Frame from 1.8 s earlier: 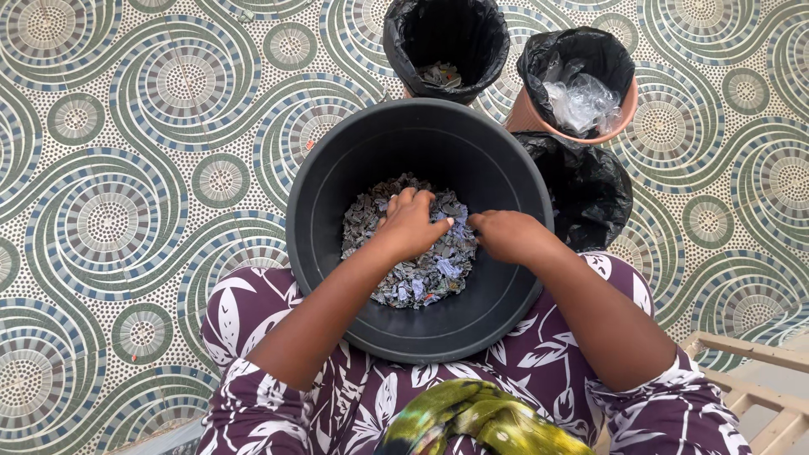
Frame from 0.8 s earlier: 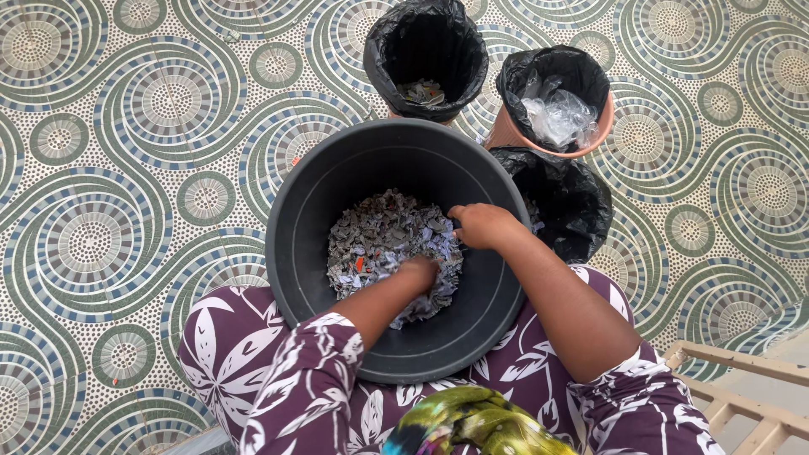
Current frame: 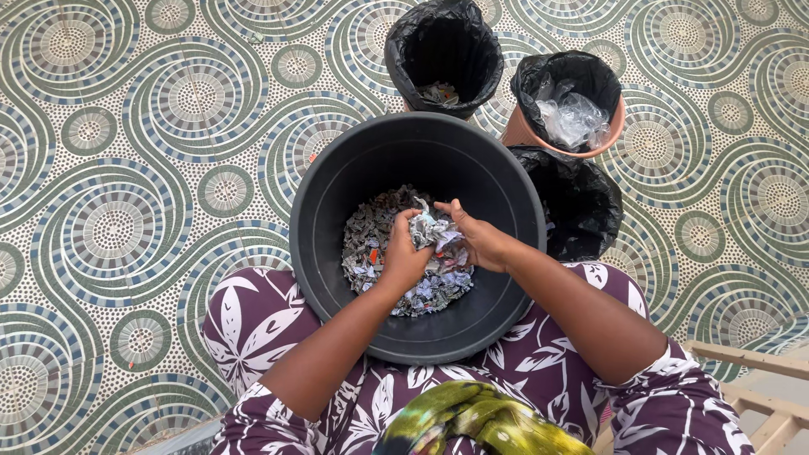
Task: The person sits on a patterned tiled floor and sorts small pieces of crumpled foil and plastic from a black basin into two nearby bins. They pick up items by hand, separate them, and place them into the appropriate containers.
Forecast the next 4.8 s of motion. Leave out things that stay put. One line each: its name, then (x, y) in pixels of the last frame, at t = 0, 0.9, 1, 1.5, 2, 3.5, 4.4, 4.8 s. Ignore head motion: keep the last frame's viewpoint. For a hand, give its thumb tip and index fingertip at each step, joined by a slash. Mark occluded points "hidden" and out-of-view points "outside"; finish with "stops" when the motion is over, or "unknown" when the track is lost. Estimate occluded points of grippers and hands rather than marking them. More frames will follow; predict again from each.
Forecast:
left hand: (434, 243)/(417, 211) (439, 238)/(430, 217) (446, 245)/(436, 220) (444, 245)/(439, 233) stops
right hand: (459, 204)/(435, 211) (446, 265)/(435, 204) (449, 257)/(432, 203) (468, 228)/(460, 216) (468, 224)/(472, 218) (461, 228)/(468, 222) (466, 232)/(469, 225) (480, 217)/(479, 213)

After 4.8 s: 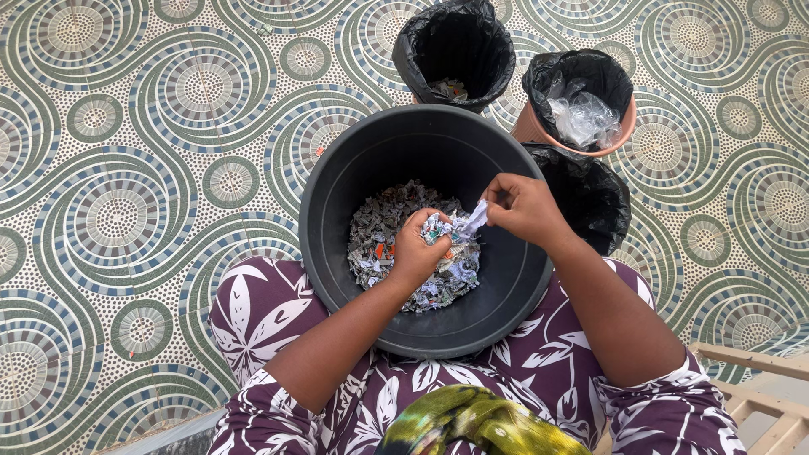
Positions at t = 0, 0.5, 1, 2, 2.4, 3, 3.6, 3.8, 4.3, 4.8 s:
pale lilac crumpled scrap: (475, 216) (507, 195) hidden hidden hidden hidden hidden hidden hidden hidden
printed crumpled scrap: hidden hidden hidden hidden hidden hidden (464, 237) (478, 231) (585, 180) hidden
right hand: (492, 209)/(491, 205) (509, 179)/(514, 176) (538, 176)/(542, 165) (588, 178)/(598, 172) (470, 248)/(476, 242) (477, 238)/(480, 231) (472, 246)/(475, 238) (489, 230)/(482, 219) (596, 178)/(602, 163) (463, 221)/(463, 206)

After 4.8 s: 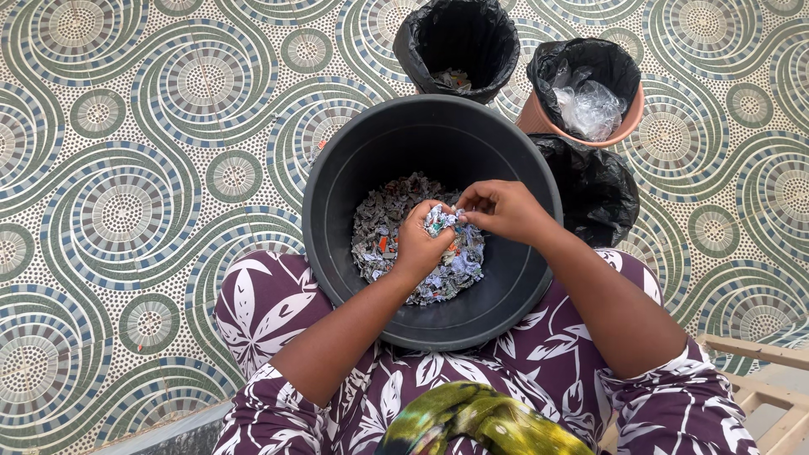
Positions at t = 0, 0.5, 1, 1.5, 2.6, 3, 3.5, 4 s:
tiny white scrap: (460, 216) (508, 184) hidden hidden hidden hidden hidden hidden
grey-white scrap strip: hidden hidden hidden (463, 207) (585, 176) hidden hidden hidden
right hand: (463, 220)/(463, 205) (514, 182)/(517, 174) (515, 187)/(513, 176) (475, 206)/(475, 200) (599, 168)/(604, 159) (486, 229)/(487, 223) (483, 235)/(480, 229) (488, 241)/(490, 236)

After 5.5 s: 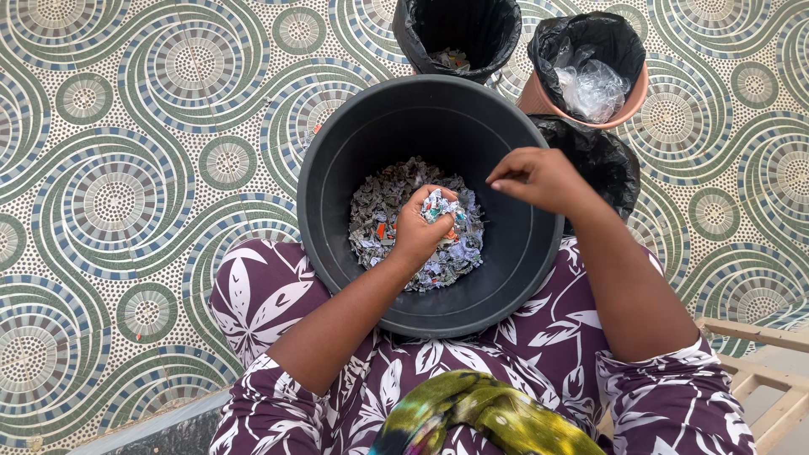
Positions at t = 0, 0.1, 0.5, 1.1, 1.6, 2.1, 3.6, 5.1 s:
handful of shredded scraps: (439, 206) (437, 206) (438, 206) (439, 207) (438, 207) (438, 206) (439, 222) (422, 207)
thin white scrap: hidden hidden hidden (472, 187) (584, 141) hidden hidden hidden
left hand: (450, 217)/(451, 201) (451, 215)/(452, 200) (453, 217)/(455, 201) (453, 220)/(455, 205) (445, 215)/(449, 201) (450, 215)/(453, 200) (449, 233)/(451, 218) (432, 209)/(430, 196)
right hand: (495, 188)/(491, 177) (480, 204)/(475, 189) (470, 218)/(457, 201) (487, 188)/(484, 182) (609, 149)/(613, 140) (480, 207)/(477, 197) (525, 164)/(539, 133) (443, 244)/(449, 237)

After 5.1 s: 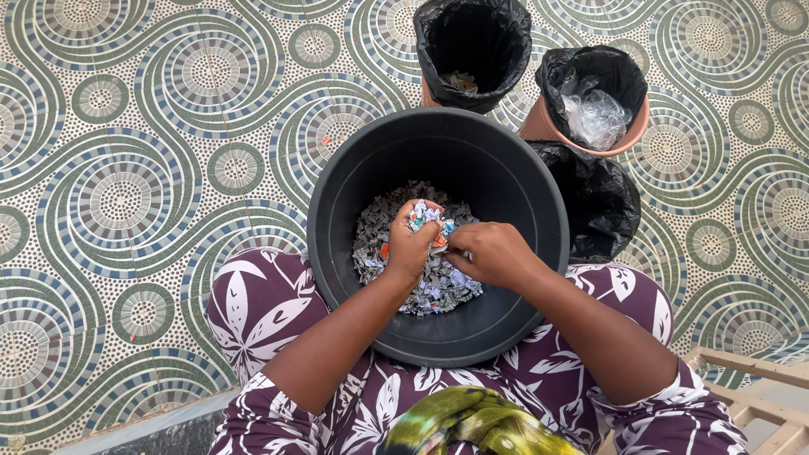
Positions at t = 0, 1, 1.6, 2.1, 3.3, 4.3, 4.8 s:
handful of shredded scraps: (429, 221) (434, 221) (433, 221) (433, 221) (437, 221) (432, 216) (448, 228)
left hand: (438, 223)/(437, 211) (443, 230)/(446, 214) (444, 231)/(446, 214) (445, 230)/(447, 214) (447, 232)/(448, 216) (443, 217)/(447, 215) (468, 234)/(458, 233)
right hand: (448, 259)/(454, 252) (474, 225)/(478, 218) (456, 234)/(462, 226) (468, 221)/(473, 216) (498, 200)/(496, 192) (478, 215)/(465, 209) (461, 225)/(468, 217)

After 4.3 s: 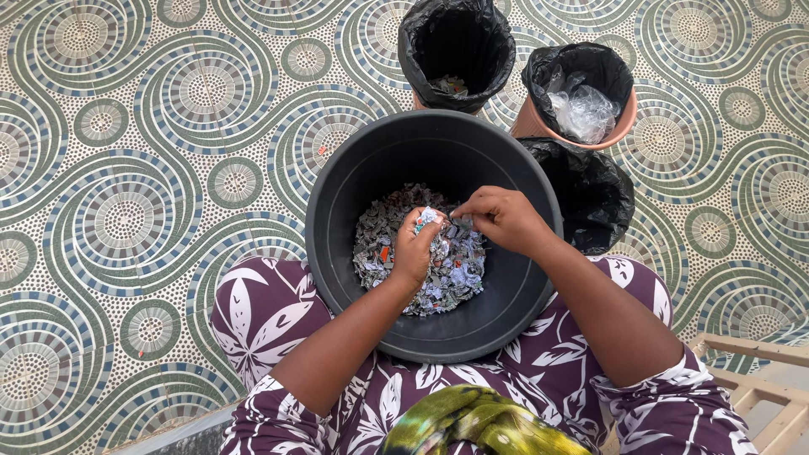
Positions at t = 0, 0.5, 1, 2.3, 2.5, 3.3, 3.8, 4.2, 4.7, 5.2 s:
handful of shredded scraps: (427, 221) (443, 232) (439, 229) (436, 228) (440, 230) (446, 233) (446, 236) (449, 232) stops
left hand: (438, 221)/(442, 219) (463, 237)/(454, 237) (456, 230)/(450, 231) (449, 230)/(447, 226) (455, 236)/(448, 223) (462, 242)/(456, 228) (465, 245)/(458, 230) (468, 242)/(461, 233) (468, 239)/(457, 226) (459, 227)/(464, 212)
right hand: (472, 219)/(459, 213) (456, 229)/(462, 221) (492, 190)/(492, 188) (498, 188)/(496, 182) (560, 166)/(557, 164) (466, 219)/(468, 212) (459, 232)/(457, 222) (468, 222)/(463, 215) (479, 223)/(442, 228) (487, 210)/(471, 206)

